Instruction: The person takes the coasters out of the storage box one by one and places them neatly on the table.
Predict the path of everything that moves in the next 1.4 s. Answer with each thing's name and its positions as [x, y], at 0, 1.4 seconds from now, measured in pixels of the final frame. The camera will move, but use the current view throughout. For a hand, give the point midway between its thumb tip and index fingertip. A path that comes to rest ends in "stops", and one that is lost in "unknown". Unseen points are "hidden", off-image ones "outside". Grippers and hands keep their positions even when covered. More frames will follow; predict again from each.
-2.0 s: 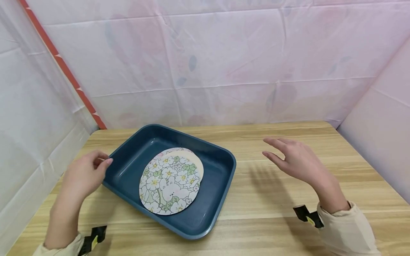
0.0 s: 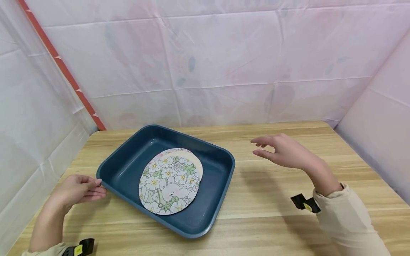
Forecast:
right hand: [260, 149] [196, 140]

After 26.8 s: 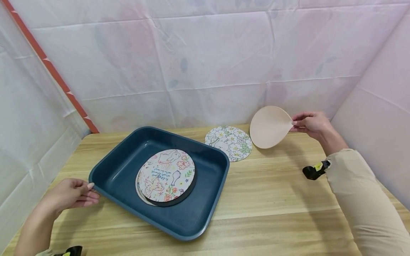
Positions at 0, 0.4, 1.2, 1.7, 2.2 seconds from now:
plain cream coaster: [270, 127] [270, 127] [272, 132] [272, 136] [272, 139]
right hand: [300, 121] [299, 122] [302, 128] [301, 132] [301, 135]

